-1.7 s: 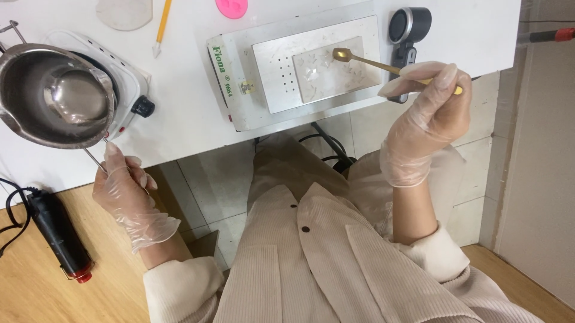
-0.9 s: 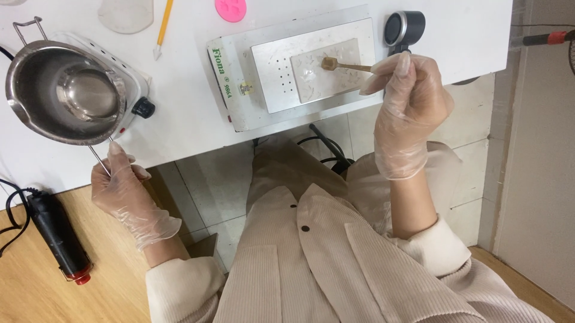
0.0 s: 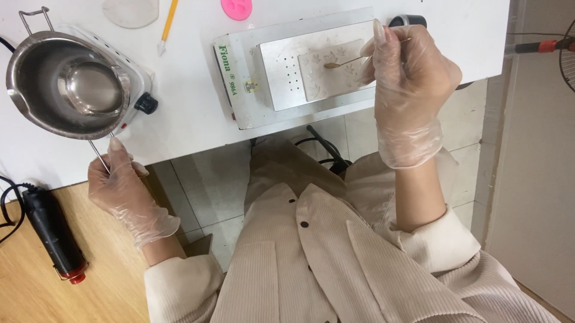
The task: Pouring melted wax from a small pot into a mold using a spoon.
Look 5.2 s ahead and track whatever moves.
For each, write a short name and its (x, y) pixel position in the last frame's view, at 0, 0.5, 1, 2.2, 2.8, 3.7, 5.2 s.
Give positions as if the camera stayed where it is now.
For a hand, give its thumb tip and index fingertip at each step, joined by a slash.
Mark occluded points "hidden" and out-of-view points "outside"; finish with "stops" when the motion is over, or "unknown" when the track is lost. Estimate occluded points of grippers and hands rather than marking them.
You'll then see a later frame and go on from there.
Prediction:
stainless steel melting pot: (67, 86) (68, 87) (112, 92) stops
long gold spoon: (359, 58) (366, 54) (363, 57) (373, 53) (368, 52) (351, 43) (348, 54)
left hand: (115, 141)/(124, 158) (111, 143)/(114, 159) (68, 169)/(35, 171) (208, 85)/(190, 59) stops
right hand: (380, 30)/(375, 52) (398, 29)/(383, 45) (395, 24)/(381, 44) (429, 30)/(408, 57) (407, 40)/(407, 52) (375, 25)/(377, 41) (365, 70)/(370, 68)

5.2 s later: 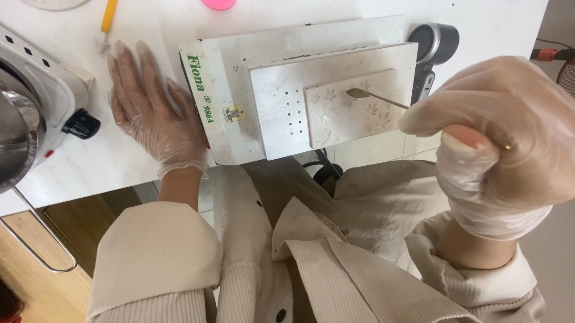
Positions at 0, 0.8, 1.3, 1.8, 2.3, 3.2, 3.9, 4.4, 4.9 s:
long gold spoon: (395, 104) (390, 105) (393, 103) (421, 106) (419, 107) (443, 106) (434, 109) (435, 109) (435, 104)
right hand: (432, 148)/(422, 125) (429, 159)/(422, 125) (442, 145)/(427, 117) (528, 154)/(455, 118) (465, 170)/(452, 121) (555, 142)/(486, 114) (558, 111)/(475, 122) (561, 119)/(489, 123) (555, 122)/(473, 110)

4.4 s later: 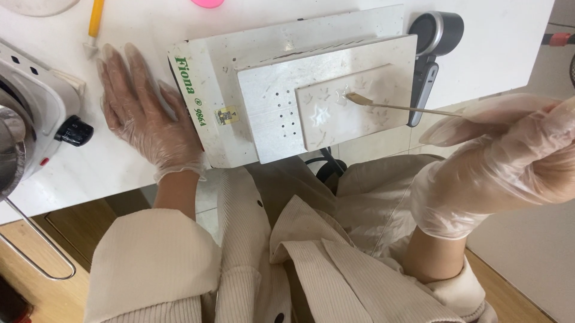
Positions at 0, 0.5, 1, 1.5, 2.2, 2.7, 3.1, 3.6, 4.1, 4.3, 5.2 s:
long gold spoon: (431, 111) (430, 106) (420, 106) (427, 110) (429, 113) (432, 111) (428, 111) (426, 115) (458, 137) (460, 135) (524, 150)
left hand: (160, 87)/(132, 50) (162, 87)/(133, 51) (161, 89)/(133, 51) (161, 88)/(133, 52) (161, 89)/(133, 53) (160, 92)/(134, 56) (161, 91)/(134, 57) (160, 94)/(135, 59) (158, 94)/(130, 59) (154, 93)/(119, 56) outside
right hand: (564, 124)/(489, 125) (556, 128)/(472, 112) (545, 109)/(461, 110) (550, 130)/(469, 118) (550, 146)/(471, 116) (559, 141)/(474, 123) (541, 137)/(473, 124) (560, 126)/(472, 124) outside/(502, 141) outside/(499, 151) outside/(567, 170)

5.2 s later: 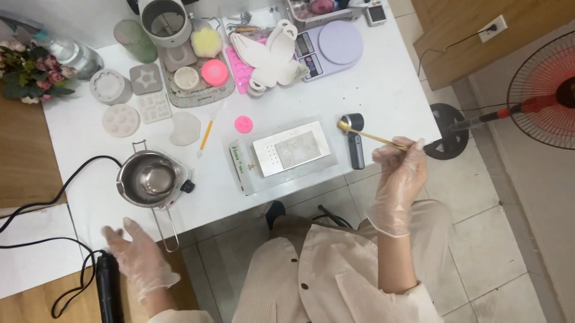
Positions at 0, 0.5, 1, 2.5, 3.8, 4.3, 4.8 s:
stainless steel melting pot: (148, 179) (151, 170) (237, 176) (261, 149) (257, 149) (230, 150) (151, 157)
long gold spoon: (373, 137) (352, 148) (307, 186) (332, 140) (329, 136) (314, 140) (315, 138)
left hand: (130, 218)/(108, 223) (170, 195)/(185, 204) (254, 216)/(262, 233) (272, 195)/(273, 207) (268, 193)/(269, 209) (247, 192)/(254, 206) (172, 184)/(186, 200)
right hand: (423, 143)/(396, 141) (400, 149)/(372, 152) (347, 186)/(328, 186) (364, 131)/(346, 140) (355, 133)/(339, 138) (334, 142)/(329, 146) (339, 138)/(331, 143)

